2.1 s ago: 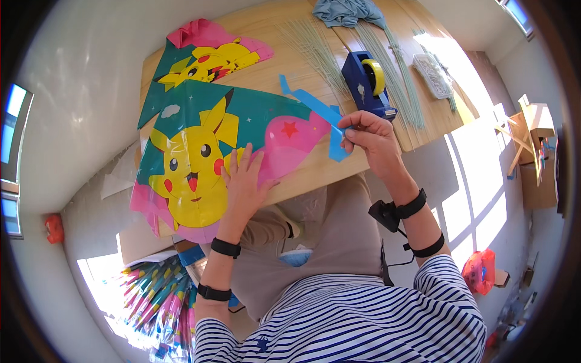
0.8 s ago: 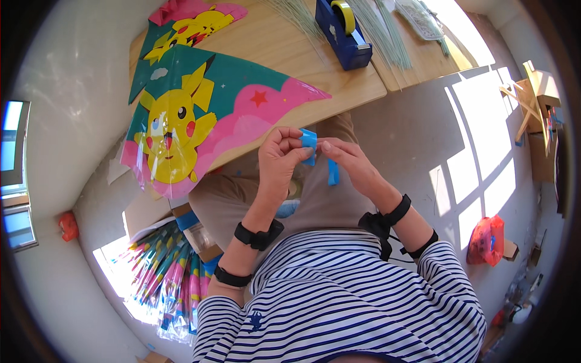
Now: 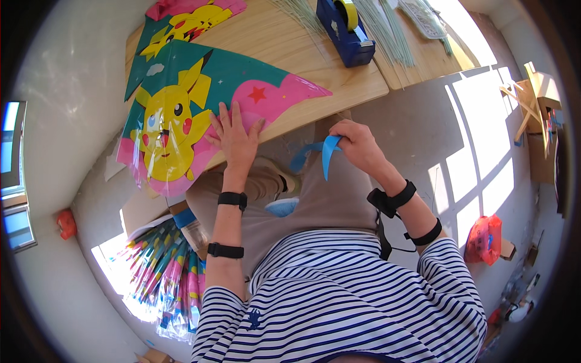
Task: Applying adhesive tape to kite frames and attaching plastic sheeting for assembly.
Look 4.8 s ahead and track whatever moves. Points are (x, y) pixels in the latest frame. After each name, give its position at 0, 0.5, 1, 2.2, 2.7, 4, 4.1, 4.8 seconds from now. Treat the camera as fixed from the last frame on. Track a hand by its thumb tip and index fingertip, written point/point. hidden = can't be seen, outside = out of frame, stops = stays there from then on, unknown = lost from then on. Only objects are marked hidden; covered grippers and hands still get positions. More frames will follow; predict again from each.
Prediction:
Pikachu kite sheet: (189, 110) (188, 96) stops
blue plastic ribbon: (325, 147) (323, 155) (306, 150) (333, 149) (334, 151) (317, 117) stops
left hand: (261, 123)/(235, 103) (250, 117)/(229, 94) (298, 142)/(296, 120) (319, 135)/(316, 111) (317, 134)/(317, 111) (319, 135)/(311, 110) stops
right hand: (339, 139)/(333, 140) (325, 141)/(320, 144) (315, 136)/(315, 142) (323, 135)/(324, 142) (325, 136)/(326, 143) (316, 104)/(306, 101) (316, 104)/(306, 100) (321, 99)/(305, 86)

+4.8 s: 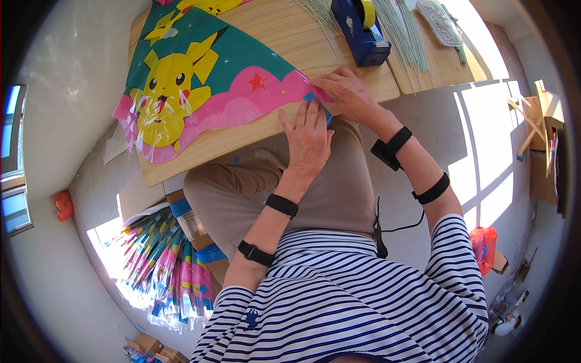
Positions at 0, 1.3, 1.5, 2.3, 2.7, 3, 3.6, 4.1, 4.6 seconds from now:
right hand: (330, 96)/(315, 81) (378, 35)/(380, 40) (382, 39)/(382, 42) (389, 65)/(383, 60) (388, 60)/(381, 61) (385, 60)/(381, 60) (380, 57)/(380, 59) (367, 69)/(368, 72) (315, 79)/(314, 81)

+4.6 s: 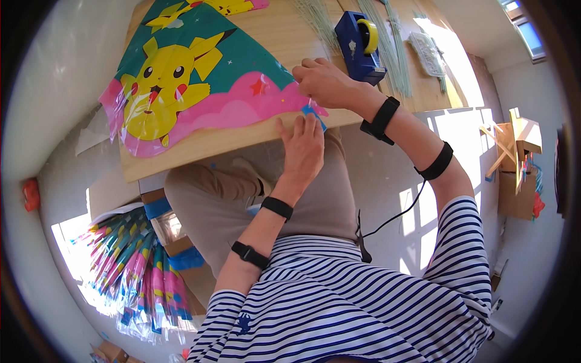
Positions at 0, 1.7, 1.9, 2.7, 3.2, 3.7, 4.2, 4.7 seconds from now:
Pikachu kite sheet: (189, 76) (189, 76) (189, 76) (189, 76) (189, 76) (192, 79) (201, 68) (219, 60)
blue plastic ribbon: (321, 123) (321, 121) (322, 122) (322, 122) (314, 118) (324, 124) (333, 100) (325, 105)
left hand: (318, 145)/(316, 121) (320, 145)/(317, 119) (320, 146)/(318, 119) (319, 147)/(317, 119) (321, 147)/(319, 117) (310, 149)/(305, 122) (193, 134)/(172, 122) (294, 107)/(269, 87)
right hand: (314, 92)/(312, 94) (297, 98)/(296, 100) (301, 95)/(297, 95) (303, 98)/(312, 96) (304, 101)/(315, 94) (309, 95)/(315, 90) (335, 47)/(335, 44) (303, 29)/(305, 21)

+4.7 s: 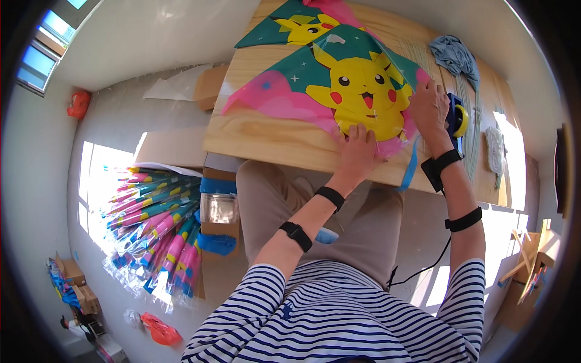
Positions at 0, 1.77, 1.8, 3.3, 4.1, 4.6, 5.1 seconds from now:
Pikachu kite sheet: (340, 89) (359, 87) stops
blue plastic ribbon: hidden (263, 185) (263, 185) (263, 185) (276, 187) (270, 186) (253, 226)
left hand: (384, 158)/(371, 132) (207, 186)/(204, 190) (207, 186)/(204, 189) (273, 198)/(269, 190) (255, 178)/(248, 174) (276, 188)/(274, 185) (244, 221)/(249, 217)
right hand: (416, 96)/(419, 89) (336, 161)/(336, 158) (336, 162)/(336, 159) (347, 182)/(348, 172) (350, 185)/(351, 174) (350, 183)/(351, 173) (341, 179)/(344, 169)

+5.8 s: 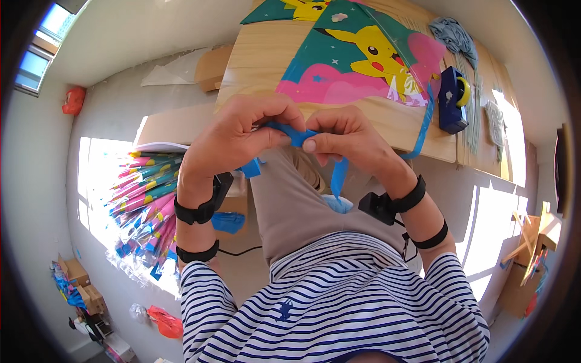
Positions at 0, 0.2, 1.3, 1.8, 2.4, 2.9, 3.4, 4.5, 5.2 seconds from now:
blue plastic ribbon: (292, 134) (279, 110) (356, 144) (356, 126) (344, 125) (356, 143) (355, 140) (269, 124) (293, 141)
bunch of blue plastic ribbons: (300, 137) (315, 136) (359, 152) (367, 130) (368, 135) (370, 137) (370, 136) (450, 113) (453, 69)
left hand: (285, 140)/(297, 129) (254, 110)/(264, 98) (368, 133)/(366, 120) (376, 140)/(369, 129) (369, 132)/(363, 123) (366, 129)/(363, 127) (363, 127)/(360, 122) (196, 118)/(192, 117) (245, 103)/(239, 101)
right hand: (309, 147)/(304, 144) (372, 176)/(373, 182) (368, 169)/(365, 171) (370, 155)/(369, 158) (375, 155)/(371, 161) (377, 155)/(371, 163) (379, 152)/(369, 158) (437, 91)/(436, 88) (464, 60)/(469, 65)

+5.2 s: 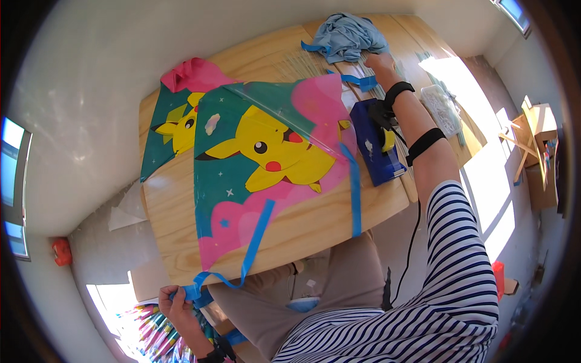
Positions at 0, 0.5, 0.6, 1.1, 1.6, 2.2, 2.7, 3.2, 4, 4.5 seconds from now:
blue plastic ribbon: (238, 281) (260, 256) (260, 261) (261, 255) (279, 262) (238, 267) (224, 261) (222, 224) (226, 223) (229, 220)
blue plastic ribbon: hidden (272, 276) (277, 282) (277, 276) (286, 260) (285, 240) (265, 231) (284, 121) (354, 61) (364, 82)
left hand: (181, 289)/(176, 289) (263, 276)/(256, 273) (265, 279)/(258, 277) (270, 274)/(265, 272) (283, 257)/(277, 254) (204, 273)/(196, 268) (190, 267)/(188, 270) (169, 279)/(172, 283) (181, 290)/(181, 294) (184, 289)/(184, 292)
right hand: (366, 59)/(375, 59) (375, 84)/(377, 76) (385, 80)/(386, 74) (376, 42)/(362, 30) (298, 224)/(280, 206) (292, 241)/(291, 238) (269, 228)/(270, 225) (293, 70)/(291, 68) (348, 29)/(343, 18) (344, 61)/(347, 47)

